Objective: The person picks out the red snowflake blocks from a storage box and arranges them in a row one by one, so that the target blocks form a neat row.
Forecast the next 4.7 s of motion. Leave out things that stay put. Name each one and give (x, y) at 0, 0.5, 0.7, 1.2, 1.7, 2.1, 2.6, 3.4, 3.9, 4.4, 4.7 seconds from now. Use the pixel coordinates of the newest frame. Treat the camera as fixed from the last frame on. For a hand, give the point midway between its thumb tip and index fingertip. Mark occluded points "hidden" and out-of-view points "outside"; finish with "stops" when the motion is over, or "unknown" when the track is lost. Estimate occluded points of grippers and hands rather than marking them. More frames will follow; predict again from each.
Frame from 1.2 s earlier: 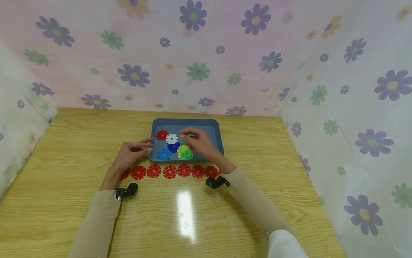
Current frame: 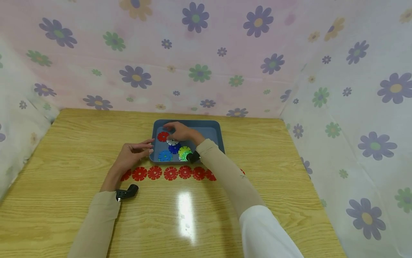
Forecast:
red snowflake block: (164, 136) (165, 140) (167, 142) (169, 143) (173, 138) (177, 133) (182, 125) (192, 126) (209, 130) (233, 142) (242, 152)
right hand: (168, 133) (168, 140) (170, 142) (172, 141) (177, 134) (179, 129) (184, 125) (196, 126) (215, 129) (238, 142) (246, 151)

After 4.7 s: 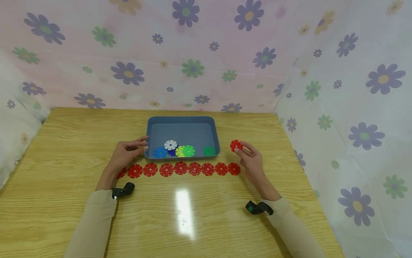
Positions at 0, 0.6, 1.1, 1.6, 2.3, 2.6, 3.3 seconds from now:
red snowflake block: (236, 146) (246, 164) (248, 168) stops
right hand: (241, 145) (250, 163) (252, 169) (251, 170) (251, 171) (251, 172) (253, 169)

